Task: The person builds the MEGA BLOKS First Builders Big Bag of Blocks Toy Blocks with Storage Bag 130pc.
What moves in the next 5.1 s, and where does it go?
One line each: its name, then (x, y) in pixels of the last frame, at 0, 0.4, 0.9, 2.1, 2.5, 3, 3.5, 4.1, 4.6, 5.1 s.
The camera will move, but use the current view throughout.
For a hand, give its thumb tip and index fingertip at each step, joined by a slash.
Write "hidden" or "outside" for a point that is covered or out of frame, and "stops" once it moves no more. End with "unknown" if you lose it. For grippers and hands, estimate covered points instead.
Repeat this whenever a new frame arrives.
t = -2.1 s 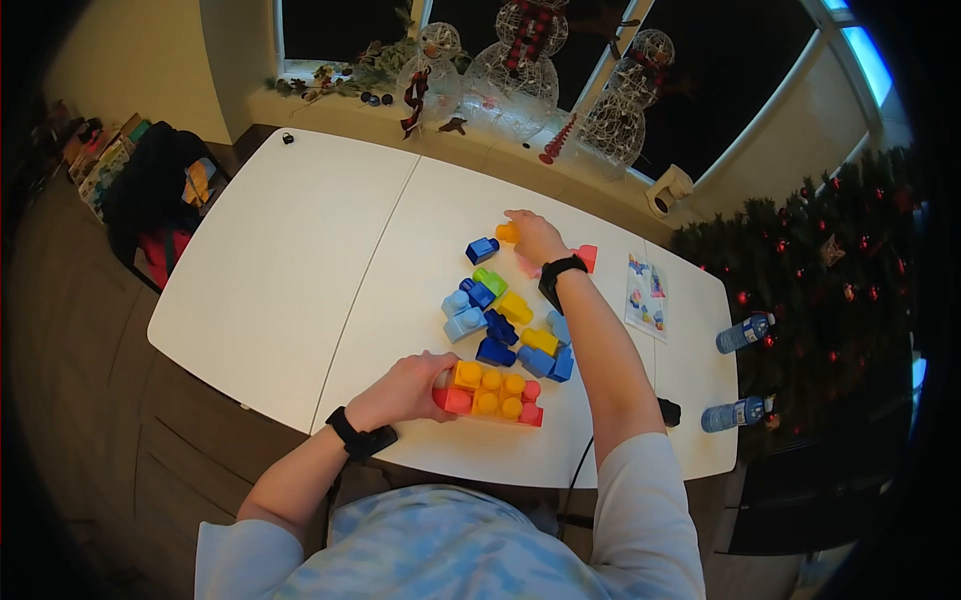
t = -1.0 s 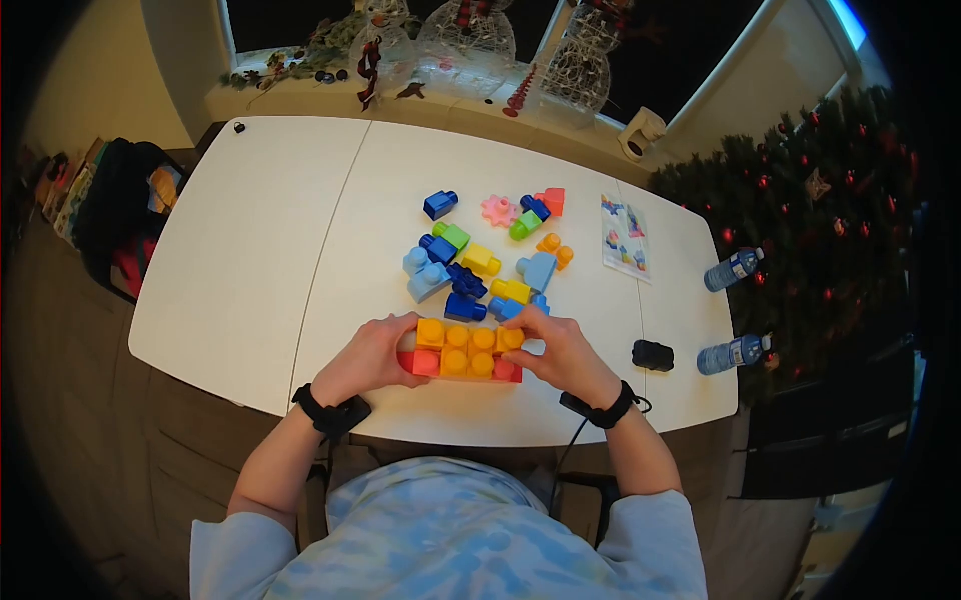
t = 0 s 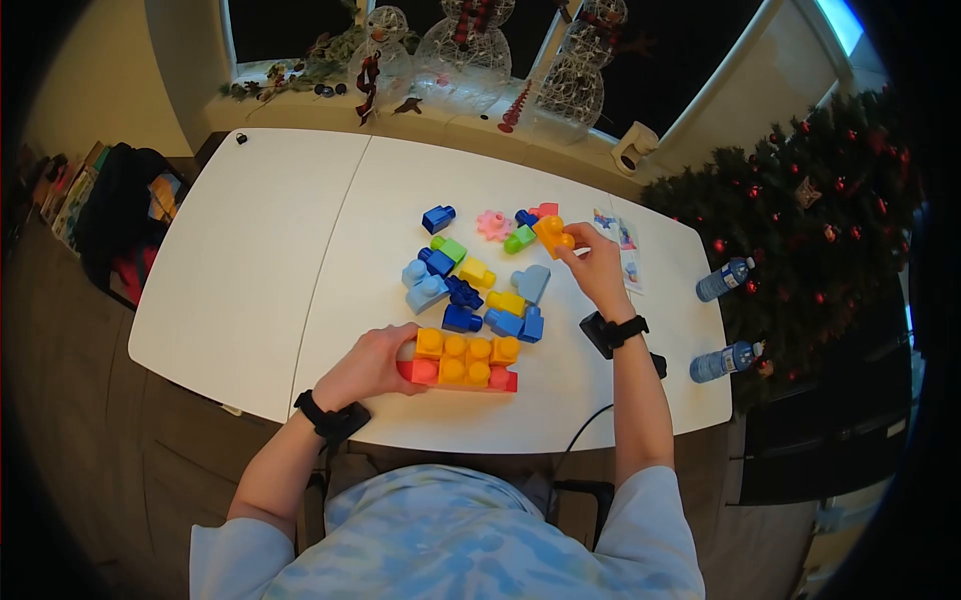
block structure with long red base: (459, 367) (457, 368) (457, 369) (422, 360) (419, 323) (436, 312) (439, 313) (429, 318) (428, 321) (440, 315)
orange single-stud block: (506, 349) (506, 349) hidden (466, 340) (455, 292) (476, 282) stops
orange two-stud block: (553, 235) (475, 338) (468, 341) (426, 334) (417, 296) (439, 283) stops
yellow single-stud block: (506, 303) (506, 303) (506, 303) (506, 303) (506, 303) (553, 311) (589, 316) (418, 273) (400, 282) (402, 283)
medium blue single-stud block: (503, 322) (503, 322) (503, 322) (503, 322) (508, 304) (560, 327) stops
light blue two-stud block: (426, 292) (426, 292) (426, 292) (426, 292) (486, 309) (537, 287) stops
light blue single-stud block: (414, 273) (414, 273) (414, 273) (525, 274) (540, 272) stops
left hand: (423, 386)/(422, 338) (422, 385)/(421, 338) (422, 385)/(421, 340) (388, 377)/(386, 330) (394, 347)/(385, 297) (406, 332)/(401, 282) (408, 339)/(398, 283) (419, 335)/(404, 283) stops
right hand: (557, 245)/(564, 229) (492, 350)/(485, 328) (484, 354)/(478, 337) (539, 294)/(512, 282) (500, 352)/(481, 324) (589, 318)/(586, 291) (597, 327)/(590, 303) (420, 280)/(409, 236) (397, 291)/(384, 250) (439, 201)/(429, 163)

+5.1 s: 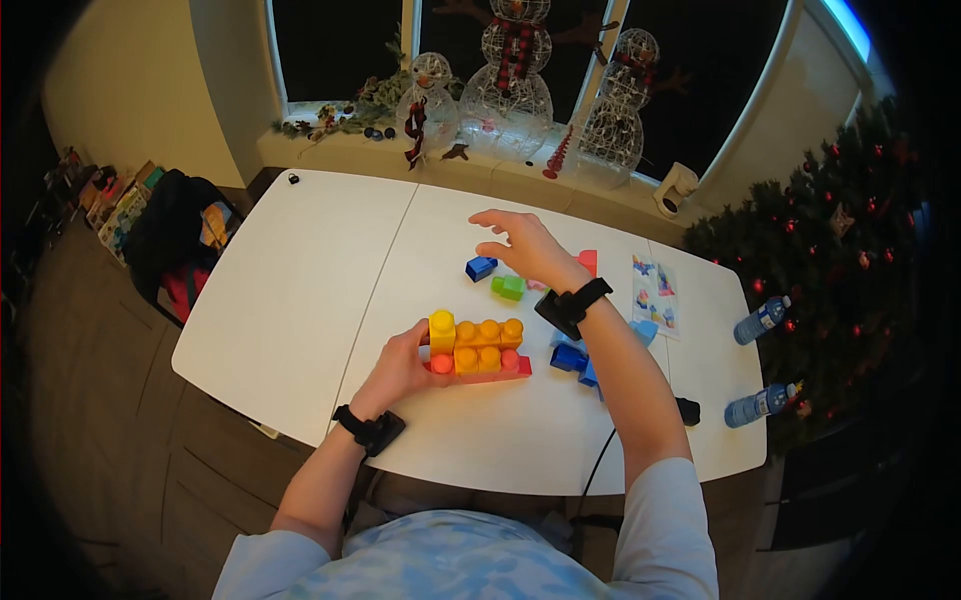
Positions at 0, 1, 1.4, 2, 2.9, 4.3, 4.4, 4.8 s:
dark blue single-stud block: (480, 267) (506, 273) (467, 320) stops
dark blue single-stud block: (568, 357) (568, 357) hidden hidden (566, 357) (492, 323) stops
left hand: (458, 377)/(445, 326) (461, 377)/(446, 324) (443, 349)/(439, 314) stops
right hand: (479, 251)/(471, 215) (514, 284)/(509, 253) (471, 330)/(461, 298) (473, 336)/(464, 306) (577, 363)/(579, 342) (496, 334)/(482, 305) stops

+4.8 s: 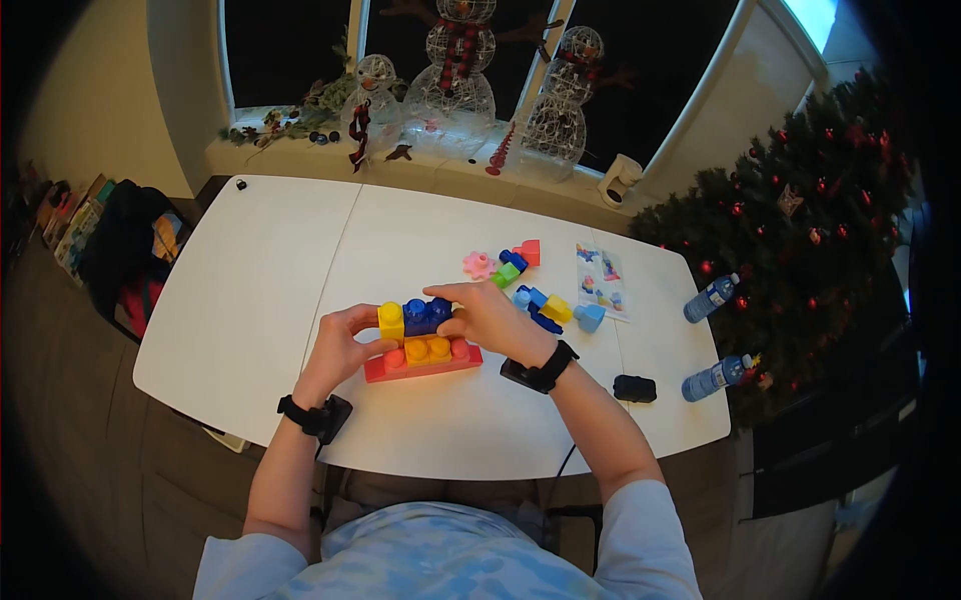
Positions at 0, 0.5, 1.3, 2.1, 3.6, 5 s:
yellow single-stud block: (557, 309) (557, 309) (518, 268) (463, 311) stops
green single-stud block: (467, 295) (467, 295) (467, 295) (467, 295) (467, 295) (388, 305)
right hand: (448, 323)/(431, 291) (552, 285)/(552, 264) (515, 282)/(516, 254) (460, 327)/(454, 298) (512, 278)/(511, 264) (392, 316)/(385, 284)

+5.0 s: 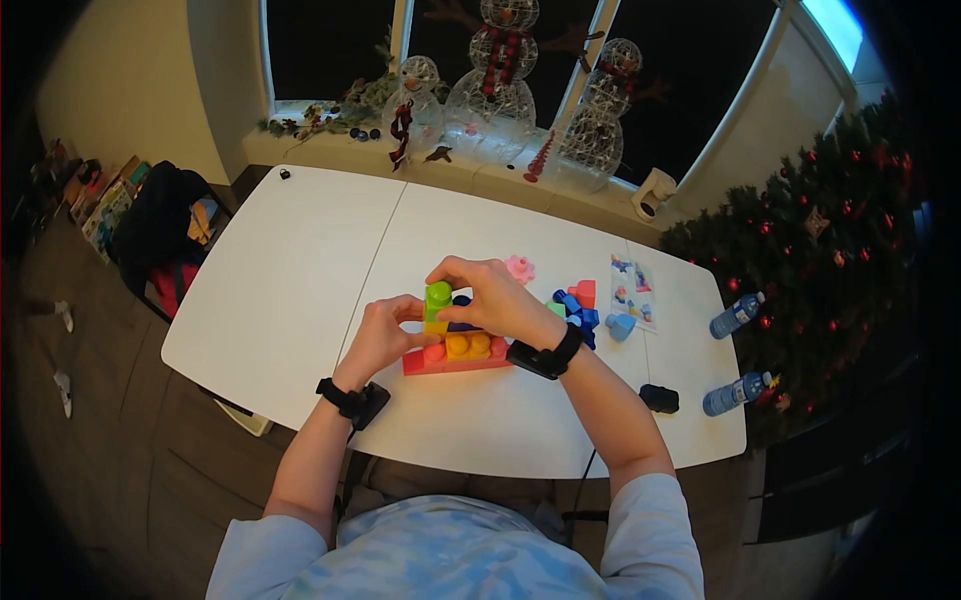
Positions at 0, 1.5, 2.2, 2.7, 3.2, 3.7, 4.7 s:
dark blue single-stud block: (566, 301) (559, 299) (469, 289) stops
dark blue single-stud block: (589, 318) (589, 318) (589, 318) (589, 318) (589, 318) (585, 321) (490, 290)
left hand: (435, 337)/(430, 310) (442, 321)/(436, 288) (442, 320)/(435, 291) (442, 320)/(435, 290) (447, 324)/(435, 283) (457, 317)/(449, 276) (455, 316)/(447, 288)
right hand: (440, 310)/(436, 278) (562, 303)/(556, 286) (474, 302)/(465, 264) (471, 309)/(461, 273) (561, 267)/(566, 237) (595, 315)/(583, 300) (494, 309)/(488, 273)

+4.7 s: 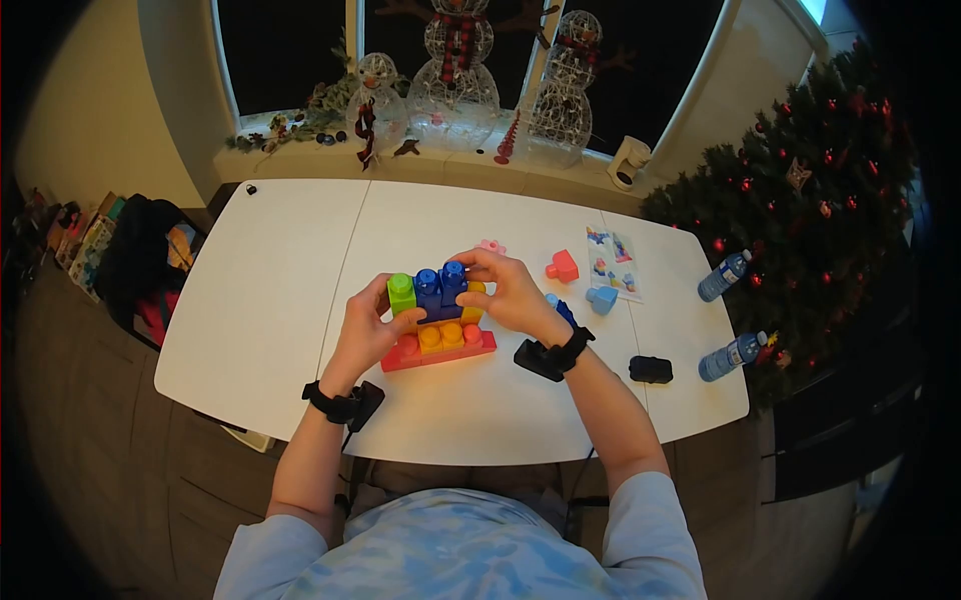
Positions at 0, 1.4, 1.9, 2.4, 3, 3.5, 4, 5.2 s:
green single-stud block: hidden (512, 289) (478, 269) (477, 279) stops
medium blue single-stud block: (575, 354) (575, 354) (575, 354) (575, 354) (575, 354) (575, 353) (555, 344) (555, 344)
light blue two-stud block: (507, 307) (507, 307) (507, 307) (507, 307) (507, 307) (507, 307) (507, 307) (564, 287)
right hand: (461, 298)/(451, 262) (527, 291)/(507, 273) (482, 285)/(474, 250) (477, 294)/(473, 262) (558, 259)/(561, 243) (570, 353)/(583, 331) (582, 301)/(595, 285) (561, 285)/(568, 270)

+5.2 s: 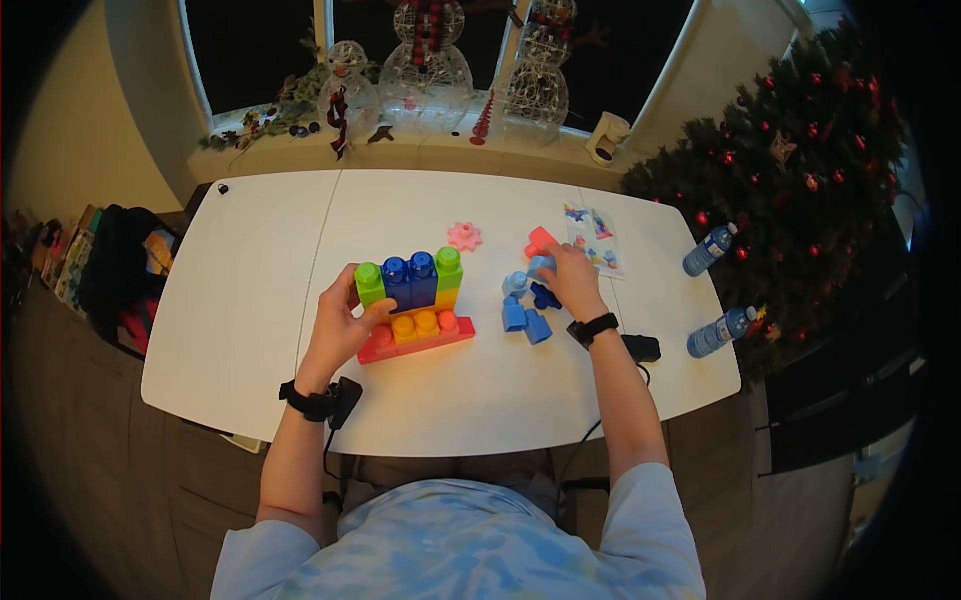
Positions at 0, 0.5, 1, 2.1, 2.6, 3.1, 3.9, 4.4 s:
medium blue single-stud block: (514, 315) (503, 309) (380, 254) (397, 261) stops
medium blue single-stud block: (536, 325) hidden hidden (541, 324) (523, 324) (430, 249) (425, 253) (424, 257)
left hand: (393, 300)/(381, 276) (397, 300)/(385, 270) (395, 294)/(383, 262) (392, 289)/(376, 253) (393, 288)/(383, 259) stops
right hand: (539, 265)/(545, 249) (503, 311)/(511, 286) (403, 260)/(389, 218) (527, 331)/(550, 320) (528, 337)/(532, 303) (428, 269)/(425, 225) (433, 266)/(426, 222) (545, 269)/(542, 250)

